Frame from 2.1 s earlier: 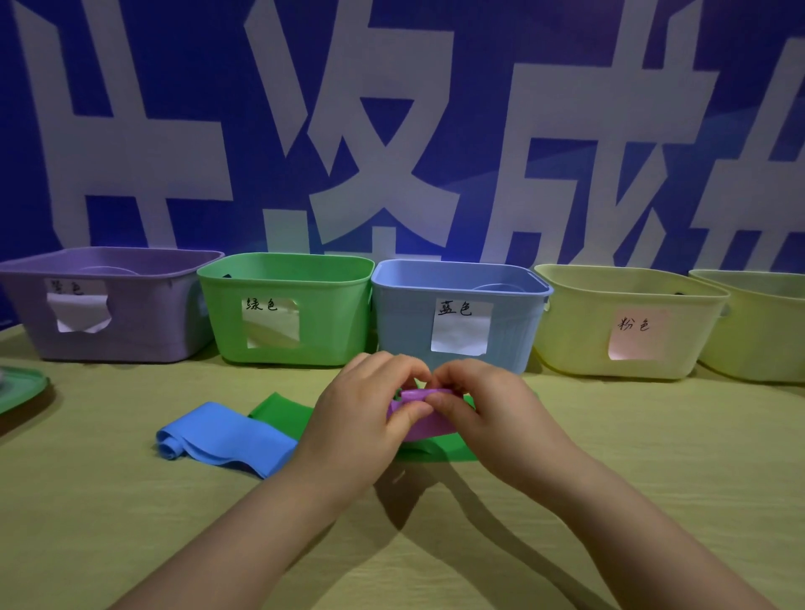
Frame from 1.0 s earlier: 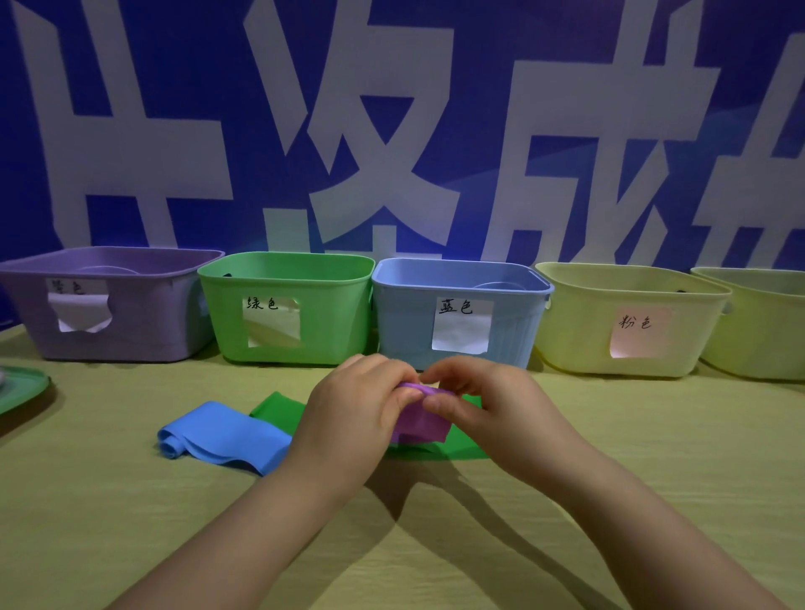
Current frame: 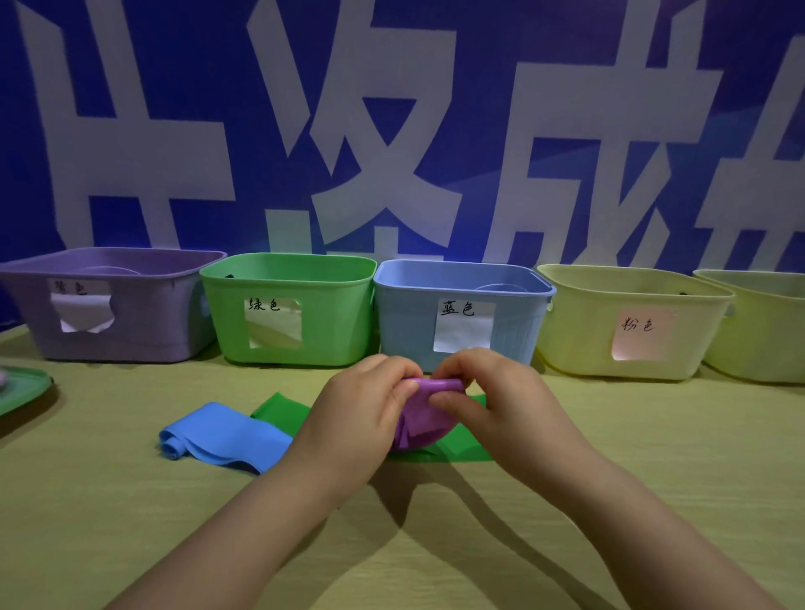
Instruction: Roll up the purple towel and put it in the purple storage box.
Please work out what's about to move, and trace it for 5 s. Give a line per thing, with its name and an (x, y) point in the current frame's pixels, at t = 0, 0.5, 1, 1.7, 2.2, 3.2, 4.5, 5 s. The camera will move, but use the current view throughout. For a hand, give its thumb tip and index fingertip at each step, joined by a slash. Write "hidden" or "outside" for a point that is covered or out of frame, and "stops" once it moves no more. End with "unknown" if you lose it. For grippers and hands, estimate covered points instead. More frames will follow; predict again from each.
purple towel: (426, 414) (425, 416) (427, 420) (422, 426) (433, 445) (405, 452) (406, 438) (410, 436)
left hand: (417, 376)/(423, 383) (426, 380)/(425, 383) (433, 387)/(428, 382) (430, 378)/(416, 385) (449, 397)/(436, 378) (428, 371)/(411, 380) (430, 369)/(410, 363) (436, 383)/(418, 361)
right hand: (424, 392)/(425, 385) (424, 377)/(417, 367) (429, 375)/(434, 391) (428, 365)/(423, 352) (432, 361)/(432, 374) (420, 367)/(420, 364) (432, 362)/(420, 363) (429, 370)/(422, 363)

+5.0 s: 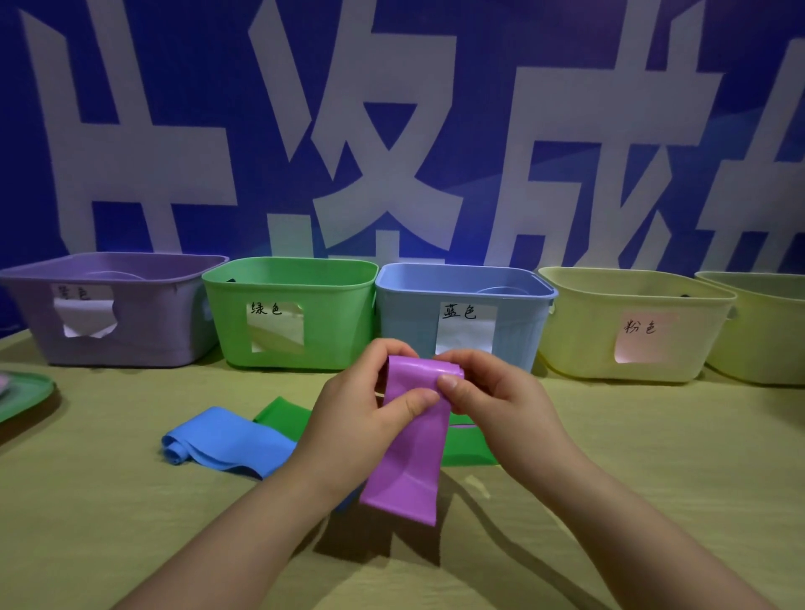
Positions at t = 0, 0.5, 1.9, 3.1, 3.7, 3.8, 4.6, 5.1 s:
purple towel: (413, 440) (407, 438) (422, 426) (417, 399) (417, 382) (412, 379) (286, 347) (55, 312)
left hand: (439, 387)/(420, 364) (424, 376)/(414, 365) (428, 397)/(440, 363) (422, 375)/(408, 371) (440, 396)/(414, 380) (445, 385)/(406, 382) (297, 356)/(302, 329) (58, 319)/(82, 295)
right hand: (432, 374)/(425, 367) (425, 378)/(414, 374) (441, 366)/(430, 397) (421, 378)/(414, 366) (440, 360)/(430, 411) (429, 362)/(414, 384) (293, 341)/(288, 344) (60, 304)/(68, 305)

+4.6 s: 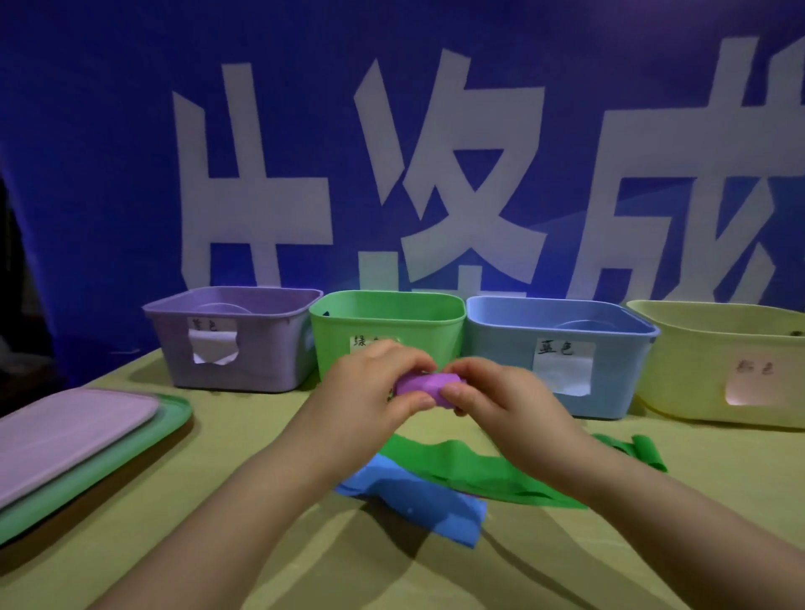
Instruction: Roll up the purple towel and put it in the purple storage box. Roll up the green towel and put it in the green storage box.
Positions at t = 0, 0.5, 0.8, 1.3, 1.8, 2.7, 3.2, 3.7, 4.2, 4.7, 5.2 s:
purple towel: (428, 386) (223, 348) (218, 310) (242, 296) hidden hidden hidden hidden hidden hidden hidden
green towel: (459, 465) (459, 465) (459, 465) (459, 465) (459, 465) (459, 465) (459, 465) (574, 447) (586, 414) (590, 440) (597, 447)
left hand: (441, 395)/(439, 369) (228, 354)/(243, 334) (216, 318)/(223, 301) (242, 298)/(244, 278) (269, 310)/(266, 307) (599, 395)/(600, 396) (600, 431)/(599, 421) (601, 415)/(604, 415) (645, 385)/(648, 358) (649, 362)/(666, 355) (641, 366)/(670, 351)
right hand: (435, 381)/(427, 383) (229, 341)/(231, 341) (219, 307)/(219, 294) (249, 293)/(249, 279) (295, 306)/(288, 307) (604, 399)/(581, 398) (608, 460)/(613, 448) (616, 410)/(615, 376) (627, 394)/(647, 375) (655, 369)/(661, 348) (647, 372)/(665, 349)

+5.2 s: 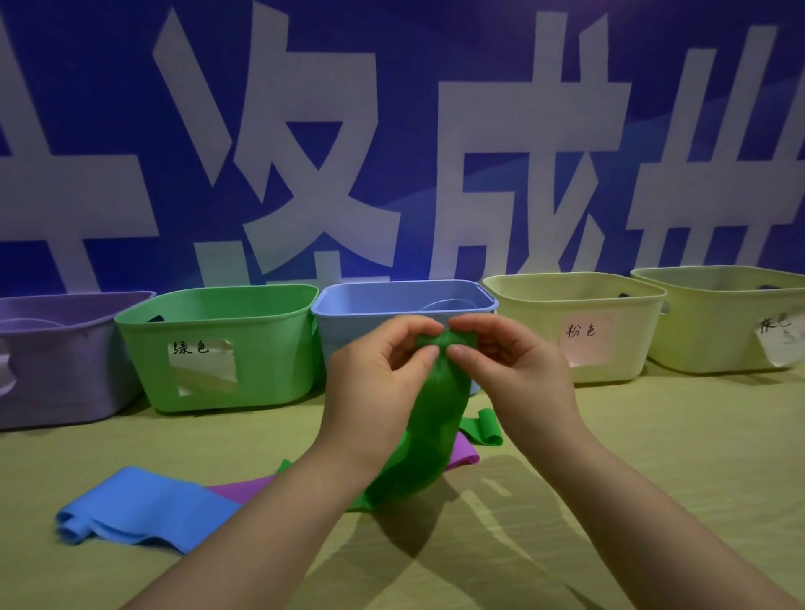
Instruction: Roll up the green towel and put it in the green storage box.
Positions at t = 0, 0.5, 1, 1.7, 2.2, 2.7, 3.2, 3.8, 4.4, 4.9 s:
green towel: (430, 430) (426, 440) (432, 442) (433, 448) (429, 448) (423, 447) (420, 441) (420, 440) (416, 436) (411, 436)
left hand: (438, 344)/(450, 326) (430, 349)/(438, 344) (440, 359)/(452, 355) (427, 357)/(427, 379) (445, 371)/(444, 366) (430, 360)/(434, 368) (437, 367)/(440, 361) (438, 367)/(446, 359) (433, 358)/(439, 354) (436, 358)/(439, 347)
right hand: (443, 350)/(447, 325) (437, 354)/(431, 355) (438, 367)/(441, 353) (439, 359)/(438, 370) (437, 362)/(437, 365) (434, 357)/(428, 359) (441, 353)/(433, 367) (441, 353)/(431, 364) (441, 350)/(433, 354) (440, 352)/(426, 369)

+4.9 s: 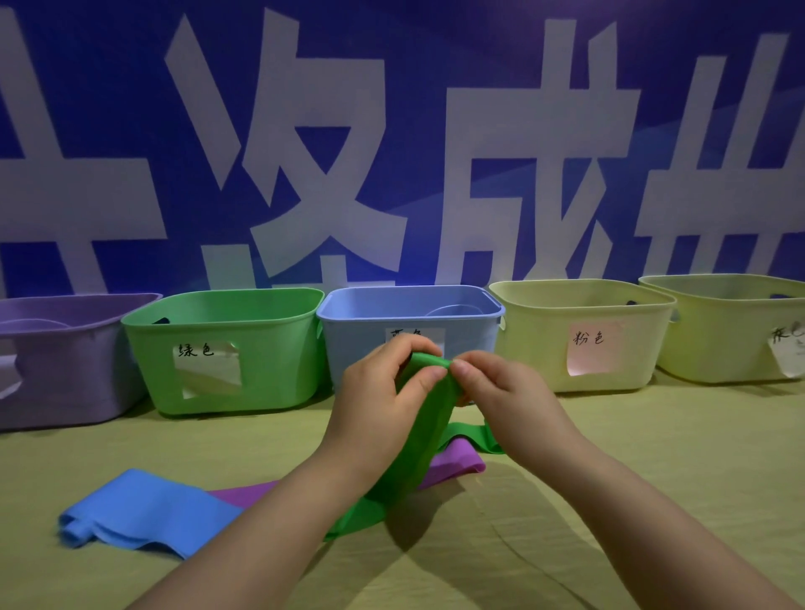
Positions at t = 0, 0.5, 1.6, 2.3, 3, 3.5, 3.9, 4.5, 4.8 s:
green towel: (416, 443) (418, 452) (421, 435) (431, 421) (434, 424) (434, 409) (427, 394) (435, 402) (440, 394)
left hand: (443, 364)/(447, 353) (447, 369)/(448, 355) (445, 357)/(440, 346) (453, 359)/(442, 347) (446, 361)/(434, 355) (443, 355)/(431, 358) (422, 341)/(420, 351) (438, 351)/(433, 373) (455, 367)/(444, 343)
right hand: (447, 358)/(433, 375) (450, 353)/(439, 370) (449, 348)/(442, 363) (445, 355)/(440, 357) (446, 356)/(440, 362) (440, 359)/(429, 353) (439, 365)/(439, 344) (432, 370)/(438, 351) (442, 357)/(436, 366)

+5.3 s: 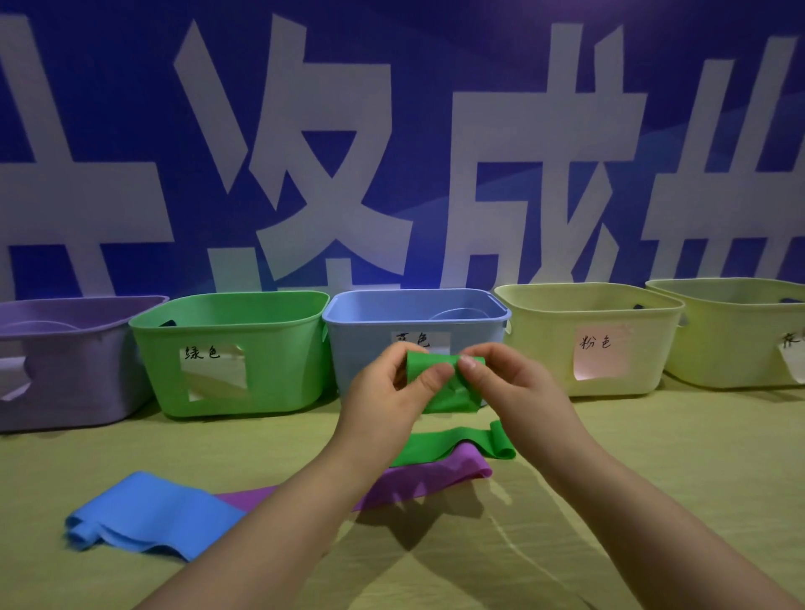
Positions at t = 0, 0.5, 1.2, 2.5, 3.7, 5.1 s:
green towel: (445, 384) (435, 377) (429, 366) hidden hidden hidden
green towel: (443, 443) (443, 443) (443, 443) (443, 443) (443, 443) (438, 409)
left hand: (456, 364)/(445, 364) (449, 349)/(437, 371) (451, 366)/(434, 374) (252, 303)/(251, 281) (507, 393)/(501, 383) (460, 379)/(471, 361)
right hand: (453, 361)/(447, 367) (436, 373)/(438, 353) (446, 362)/(435, 376) (257, 293)/(267, 278) (498, 383)/(487, 391) (464, 377)/(465, 374)

